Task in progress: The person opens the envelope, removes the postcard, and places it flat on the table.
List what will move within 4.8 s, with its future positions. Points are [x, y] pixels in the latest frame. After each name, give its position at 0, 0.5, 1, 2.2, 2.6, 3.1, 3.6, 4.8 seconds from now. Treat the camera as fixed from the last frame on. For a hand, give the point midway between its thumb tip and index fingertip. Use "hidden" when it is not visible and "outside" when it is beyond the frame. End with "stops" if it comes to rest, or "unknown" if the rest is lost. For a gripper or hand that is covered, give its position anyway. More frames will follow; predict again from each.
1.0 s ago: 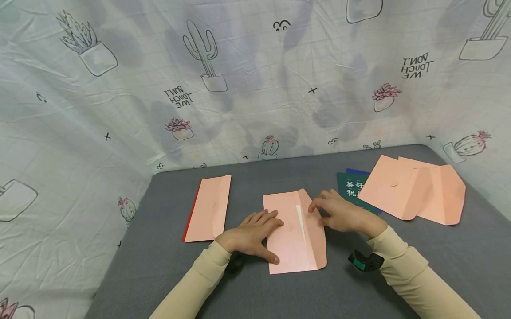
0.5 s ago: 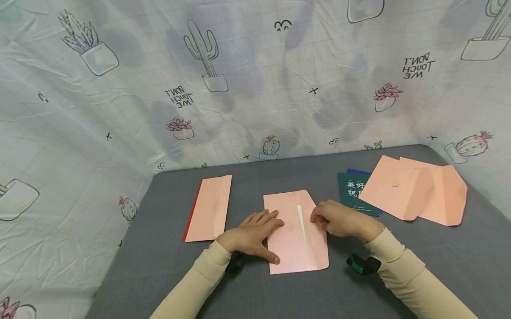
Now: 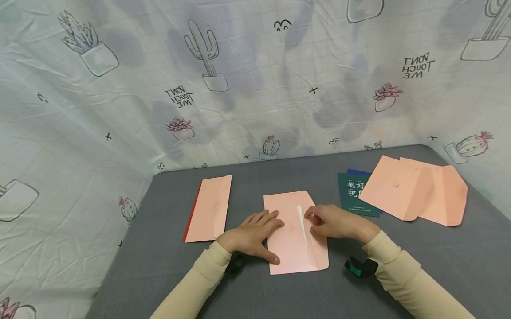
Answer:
white postcard: [301, 221] [301, 221] [301, 221] [301, 221] [300, 210] [301, 221] [303, 223] [306, 225]
right hand: [305, 225] [299, 214] [297, 213] [296, 214] [295, 211] [299, 213] [299, 222] [300, 217]

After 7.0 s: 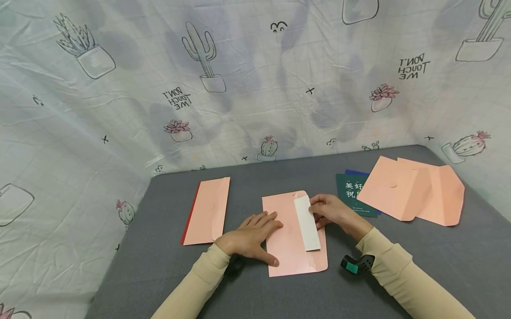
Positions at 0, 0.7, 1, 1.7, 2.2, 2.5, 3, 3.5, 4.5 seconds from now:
white postcard: [307, 223] [308, 222] [309, 221] [311, 219] [312, 218] [312, 218] [314, 216] [316, 216] [308, 211]
right hand: [306, 209] [309, 205] [310, 204] [312, 201] [313, 199] [315, 198] [317, 196] stops

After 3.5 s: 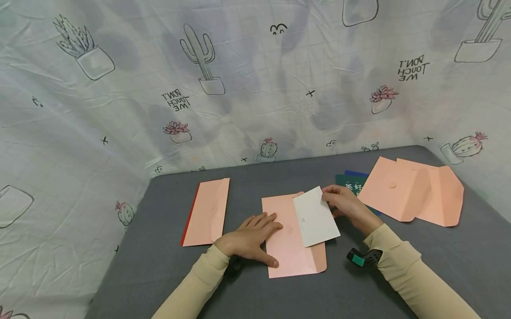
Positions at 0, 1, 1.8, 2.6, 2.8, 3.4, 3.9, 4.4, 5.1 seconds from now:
white postcard: [315, 217] [307, 213] [308, 206] [313, 200] [313, 199] [320, 194] [324, 190] [329, 188] [336, 184]
right hand: [319, 196] [316, 194] [318, 190] [323, 184] [324, 183] [331, 178] [336, 174] [341, 172] [350, 168]

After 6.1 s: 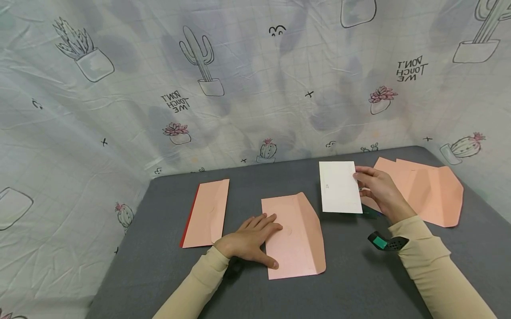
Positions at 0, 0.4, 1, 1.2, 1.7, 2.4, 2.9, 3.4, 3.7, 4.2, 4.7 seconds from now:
white postcard: [340, 187] [340, 189] [341, 191] [341, 192] [342, 193] stops
right hand: [353, 171] [353, 173] [352, 175] [352, 175] [353, 178] [356, 180] [356, 180] [357, 183] [356, 183] [357, 183] [359, 179]

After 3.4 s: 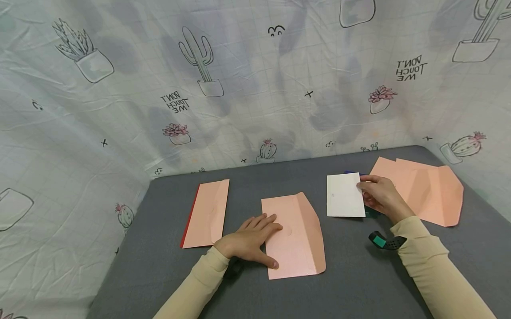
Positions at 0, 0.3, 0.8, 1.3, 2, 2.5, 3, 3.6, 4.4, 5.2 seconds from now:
right hand: [357, 183] [356, 183] [356, 183] [359, 178] [341, 177] [328, 184] [315, 194] [307, 201] [306, 208] [305, 210]

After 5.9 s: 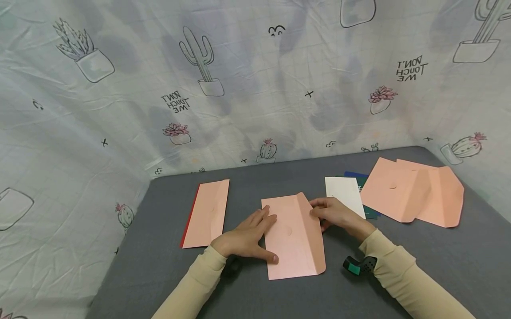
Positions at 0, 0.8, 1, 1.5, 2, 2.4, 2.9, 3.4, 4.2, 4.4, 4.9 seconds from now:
pink paper envelope: [292, 236] [295, 229] [297, 225] [304, 214] [310, 205] [317, 197] [324, 194] [332, 189] [348, 181] [352, 180] [356, 180]
left hand: [275, 239] [266, 231] [264, 233] stops
right hand: [306, 211] [310, 203] [312, 199] [322, 189] [331, 181] [339, 175] [347, 174] [358, 170] [378, 167] [383, 168] [386, 169]

